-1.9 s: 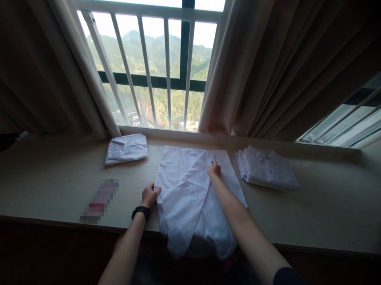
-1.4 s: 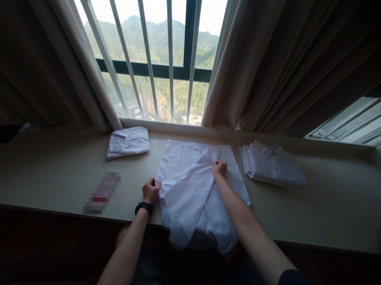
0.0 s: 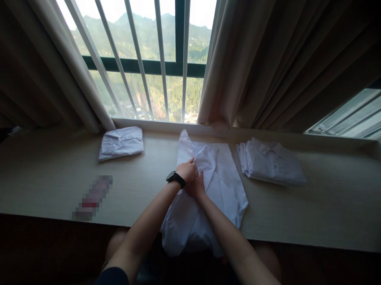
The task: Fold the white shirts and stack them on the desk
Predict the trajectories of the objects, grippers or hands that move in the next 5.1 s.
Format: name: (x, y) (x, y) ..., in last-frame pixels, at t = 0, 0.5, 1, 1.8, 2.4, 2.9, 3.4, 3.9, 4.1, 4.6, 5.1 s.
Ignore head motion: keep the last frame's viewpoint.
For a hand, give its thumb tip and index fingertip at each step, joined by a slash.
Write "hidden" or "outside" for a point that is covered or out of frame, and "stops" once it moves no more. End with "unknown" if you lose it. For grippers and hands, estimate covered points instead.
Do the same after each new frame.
white collared shirt: hidden (206, 194) (208, 194) (207, 199) (207, 203) (208, 204) (208, 202) (204, 207) (197, 213) (171, 224) (188, 203)

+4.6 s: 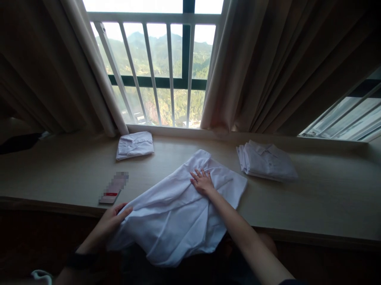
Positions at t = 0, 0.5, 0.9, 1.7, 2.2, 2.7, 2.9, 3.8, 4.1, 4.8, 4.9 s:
white collared shirt: (182, 207) (195, 193) (194, 192) (188, 193) (188, 193) (189, 193) (187, 192) (193, 195) (193, 198) (194, 192) (193, 190)
left hand: (136, 207)/(135, 206) (165, 157)/(160, 159) (206, 188)/(209, 179) (201, 192)/(204, 185) (201, 193)/(203, 187) (201, 193)/(204, 185) (201, 192)/(202, 181) (176, 203)/(173, 198) (166, 219)/(160, 223) (166, 208)/(167, 199) (168, 199)/(168, 196)
right hand: (192, 180)/(192, 173) (218, 189)/(223, 183) (231, 187)/(235, 180) (249, 203)/(252, 203) (248, 195)/(251, 196) (257, 184)/(252, 180) (252, 195)/(247, 190) (262, 238)/(266, 227) (265, 245)/(260, 238) (282, 234)/(278, 220) (273, 218)/(270, 210)

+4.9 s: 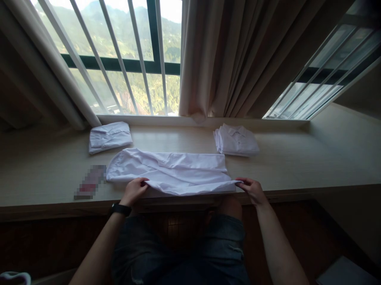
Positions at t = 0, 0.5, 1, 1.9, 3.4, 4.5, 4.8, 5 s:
white collared shirt: (171, 173) (170, 169) (170, 170) (169, 170) (174, 176) (194, 175) stops
left hand: (148, 184)/(149, 182) (153, 177)/(149, 176) (173, 177)/(176, 168) (171, 176)/(173, 169) (175, 180)/(174, 171) (139, 189)/(142, 186) (149, 187)/(149, 190) (146, 186)/(146, 190)
right hand: (236, 184)/(235, 179) (226, 172)/(228, 172) (208, 173)/(207, 164) (214, 170)/(211, 166) (223, 175)/(220, 173) (179, 181)/(181, 178) (179, 174)/(182, 175) (179, 175)/(182, 175)

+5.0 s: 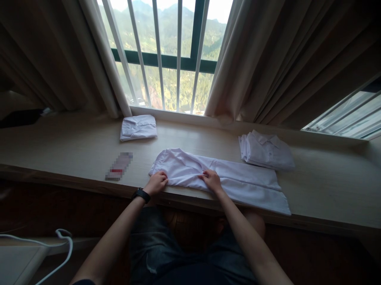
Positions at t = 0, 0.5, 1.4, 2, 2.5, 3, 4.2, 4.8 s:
white collared shirt: (216, 179) (213, 178) (211, 176) (212, 176) (208, 174) (205, 174) (200, 176) (203, 176)
left hand: (167, 179)/(166, 183) (186, 181)/(183, 182) (180, 162)/(179, 153) (173, 154)/(173, 152) (200, 174)/(203, 169) (187, 163)/(188, 158) (219, 181)/(220, 174) (214, 179)/(211, 170)
right hand: (200, 174)/(203, 175) (210, 173)/(210, 173) (202, 173)/(199, 170) (202, 174)/(200, 167) (225, 173)/(223, 168) (274, 182)/(281, 185) (269, 184)/(269, 186) (270, 169)/(269, 173)

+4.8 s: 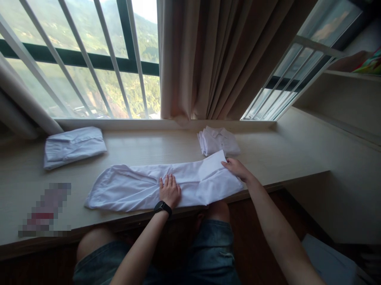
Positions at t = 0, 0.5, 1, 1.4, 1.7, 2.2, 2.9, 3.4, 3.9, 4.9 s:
white collared shirt: (167, 186) (149, 187) (148, 188) (152, 190) (152, 191) (152, 192) (151, 191) (150, 191) stops
left hand: (178, 185)/(175, 176) (176, 187)/(177, 177) (170, 196)/(170, 182) (105, 215)/(94, 216) (101, 200)/(97, 203) (98, 199)/(94, 200) (102, 195)/(95, 193) (105, 198)/(100, 194) stops
right hand: (222, 162)/(222, 165) (169, 177)/(174, 176) (168, 178)/(172, 180) (163, 190)/(168, 177) (167, 187)/(167, 178) (169, 182)/(168, 176) (165, 188)/(166, 180) (168, 185)/(165, 181) (168, 186)/(166, 183) (163, 181)/(160, 179)

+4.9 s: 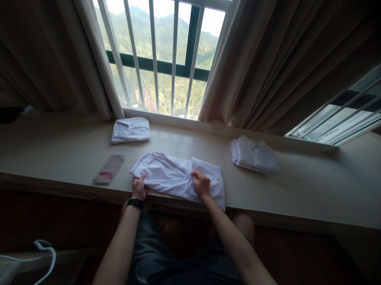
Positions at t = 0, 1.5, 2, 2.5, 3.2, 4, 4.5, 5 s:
white collared shirt: (179, 178) (205, 183) (202, 182) (205, 182) (203, 185) stops
left hand: (147, 174)/(145, 170) (199, 203)/(205, 189) (201, 170)/(202, 164) (203, 171)/(206, 164) (203, 171)/(202, 164) (198, 174)/(198, 165) (199, 183)/(203, 175) (183, 187)/(179, 181)
right hand: (194, 174)/(191, 171) (221, 181)/(222, 176) (218, 192)/(219, 194) (212, 185)/(215, 177) (203, 184)/(203, 173) (204, 176)/(207, 168) (202, 186)/(205, 176) (222, 199)/(224, 198)

